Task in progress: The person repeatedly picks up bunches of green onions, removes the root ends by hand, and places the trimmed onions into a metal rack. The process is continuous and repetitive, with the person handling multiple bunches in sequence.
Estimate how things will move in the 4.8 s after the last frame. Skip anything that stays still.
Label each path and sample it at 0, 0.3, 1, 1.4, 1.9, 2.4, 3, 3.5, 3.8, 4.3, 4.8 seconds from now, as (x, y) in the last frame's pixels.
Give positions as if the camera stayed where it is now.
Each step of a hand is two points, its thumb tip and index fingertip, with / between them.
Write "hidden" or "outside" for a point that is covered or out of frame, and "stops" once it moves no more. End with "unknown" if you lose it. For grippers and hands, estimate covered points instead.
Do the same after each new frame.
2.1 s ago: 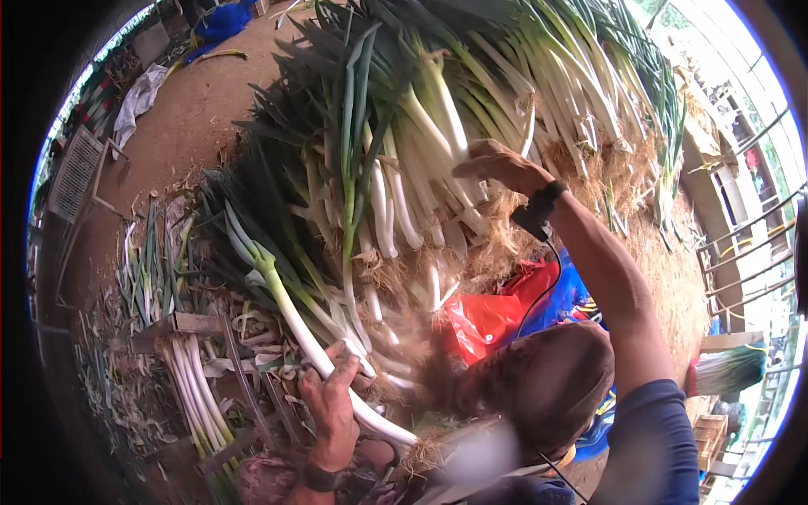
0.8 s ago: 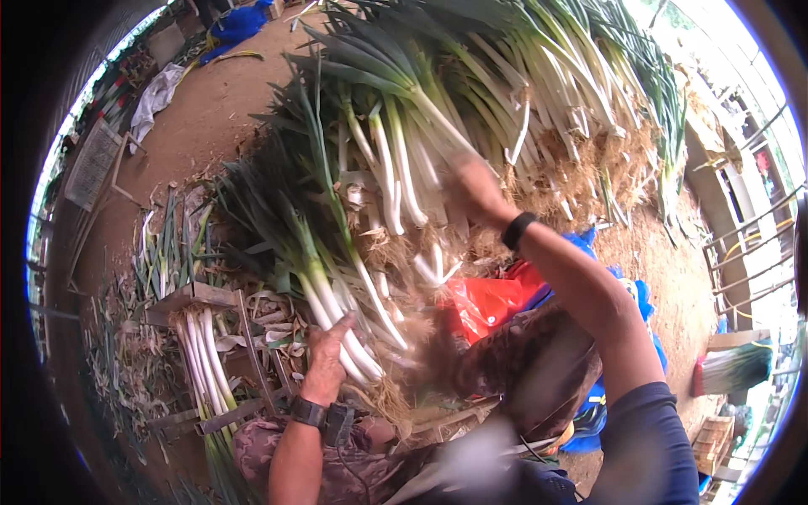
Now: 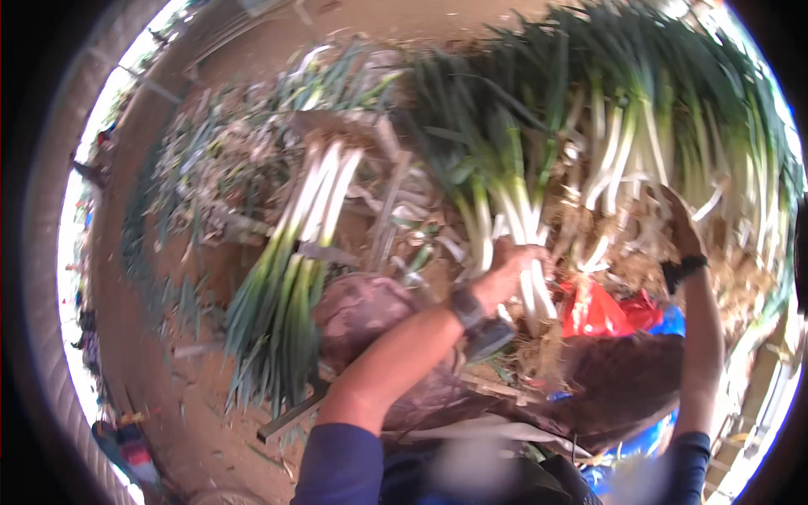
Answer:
bunch of green onions: (515, 202) (502, 200) (619, 242) (645, 358) (609, 322) (607, 311) (656, 393) hidden (188, 320) (327, 250) (344, 250)
left hand: (538, 252)/(554, 256) (530, 254)/(536, 254) (574, 241)/(500, 100) (606, 278)/(614, 214) (614, 312)/(618, 265) (602, 373)/(594, 250) (641, 339)/(647, 293) unknown
right hand: (668, 194)/(658, 185) (657, 196)/(678, 169) (640, 131)/(606, 43) unknown

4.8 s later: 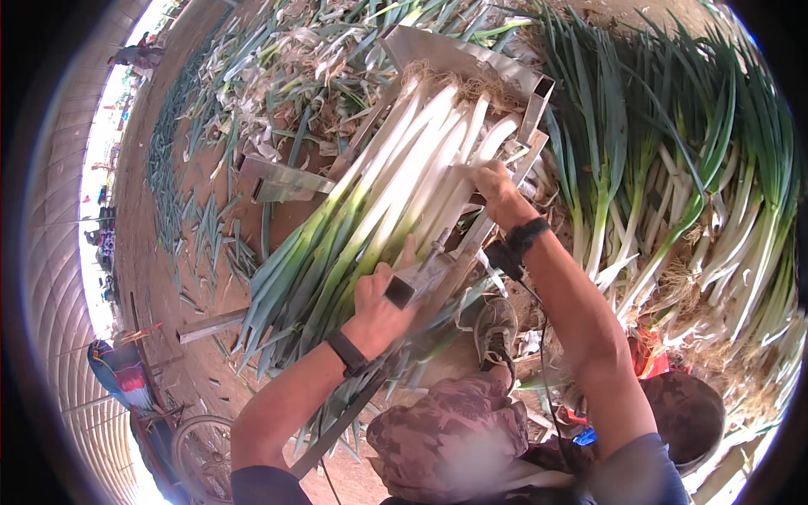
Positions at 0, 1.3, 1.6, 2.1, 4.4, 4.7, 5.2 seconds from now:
thick green onion: hidden (785, 228) (633, 346) (319, 399) (320, 225) (324, 236) (335, 215)
left hand: (418, 295)/(406, 245) (381, 337)/(390, 285) (506, 434)/outside (308, 486)/outside (314, 245)/(307, 209) (330, 257)/(325, 219) (335, 235)/(326, 201)
right hand: (465, 164)/(458, 174) (746, 360)/(754, 327) (612, 489)/(684, 457) outside/(537, 491) (377, 193)/(369, 158) (388, 208)/(365, 179) (384, 204)/(370, 185)

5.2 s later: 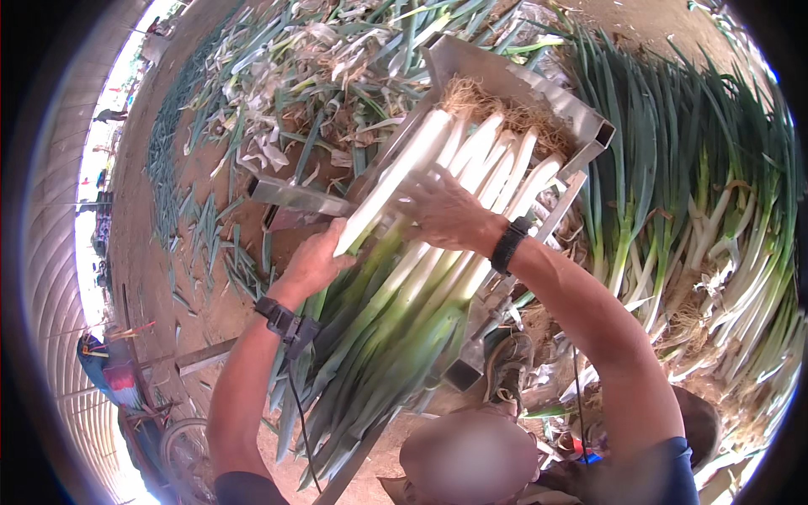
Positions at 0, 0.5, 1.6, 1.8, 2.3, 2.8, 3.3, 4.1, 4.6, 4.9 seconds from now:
thick green onion: (350, 237) (330, 247) (316, 237) (296, 235) (606, 227) (745, 288) (717, 269) stops
slender green onion: hidden hidden hidden hidden hidden hidden (763, 280) (689, 439) (520, 496) (206, 405)
left hand: (350, 261)/(341, 222) (325, 263)/(321, 232) (314, 255)/(306, 223) (289, 269)/(284, 222) (700, 456)/(753, 408) (656, 432)/(683, 419) (638, 411)/(664, 394) (704, 378)/(714, 369) outside (174, 402)/(146, 396)
right hand: (407, 231)/(391, 208) (402, 233)/(392, 196) (488, 206)/(483, 160) (578, 243)/(599, 188) (619, 361)/(623, 343) (695, 333)/(683, 339) (721, 346)/(727, 342) outside/(650, 496) outside outside/(608, 481)

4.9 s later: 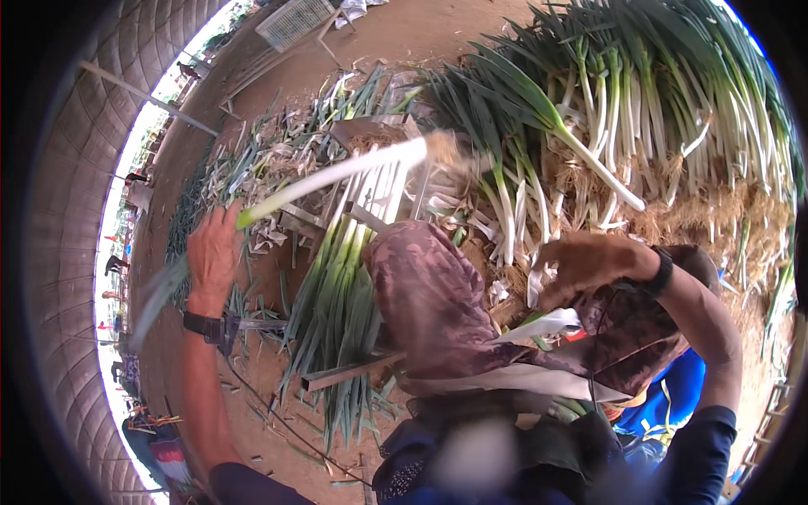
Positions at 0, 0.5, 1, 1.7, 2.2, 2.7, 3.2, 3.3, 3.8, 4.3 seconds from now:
slender green onion: (256, 212) (251, 245) (291, 268) (305, 242) (319, 237) (313, 232) (325, 234) (325, 234) (323, 223) (323, 223)
left hand: (239, 232)/(239, 200) (250, 266)/(241, 240) (296, 284)/(286, 272) (315, 262)/(314, 259) (329, 260)/(323, 247) (320, 252)/(314, 236) (330, 251)/(322, 242) (330, 251)/(321, 243) (348, 250)/(328, 242) (363, 254)/(341, 235)
right hand: (543, 302)/(526, 272) (427, 100)/(415, 119) (430, 182)/(423, 173) (349, 228)/(346, 229) (352, 227)/(344, 228) (347, 225)/(339, 227) (358, 215)/(346, 209) (358, 209)/(352, 203) (359, 207)/(355, 203) (364, 205)/(356, 184)

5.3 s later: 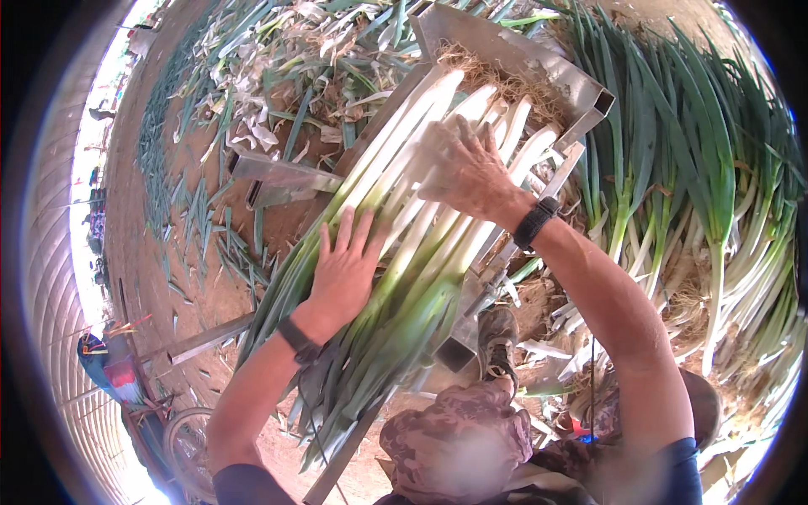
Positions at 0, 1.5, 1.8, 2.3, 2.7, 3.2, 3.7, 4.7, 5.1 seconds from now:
thick green onion: (717, 250) (709, 244) (699, 233) (742, 297) (711, 375) (705, 327) (710, 350) (709, 348) (690, 346)
left hand: (370, 269)/(380, 224) (381, 243)/(382, 208) (353, 300)/(354, 263) outside/(548, 479) (634, 397)/(630, 381) (624, 385)/(623, 367) (635, 395)/(636, 363) (622, 404)/(619, 389) (615, 397)/(620, 382)
right hand: (416, 197)/(417, 141) (692, 319)/(708, 307) (677, 331)/(684, 320) (659, 334)/(649, 330) (642, 365)/(635, 358) (720, 304)/(723, 302) (620, 442)/(606, 425) (741, 324)/(739, 323) (738, 363)/(733, 369)

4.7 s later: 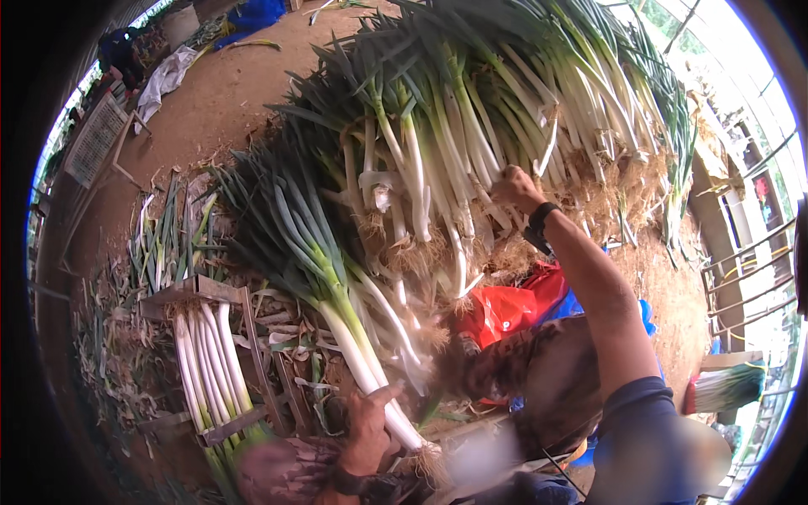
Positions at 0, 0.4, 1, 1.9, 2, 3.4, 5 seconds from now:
thick green onion: (333, 309) (332, 314) (356, 376) outside outside outside outside
left hand: (399, 386)/(394, 378) (393, 386)/(390, 373) (405, 435)/(425, 414) outside outside/(329, 491) (476, 490)/(457, 446) outside
right hand: (491, 186)/(495, 185) (458, 235)/(467, 241) (444, 463)/(456, 446) outside outside outside/(280, 480) (239, 353)/(232, 334)

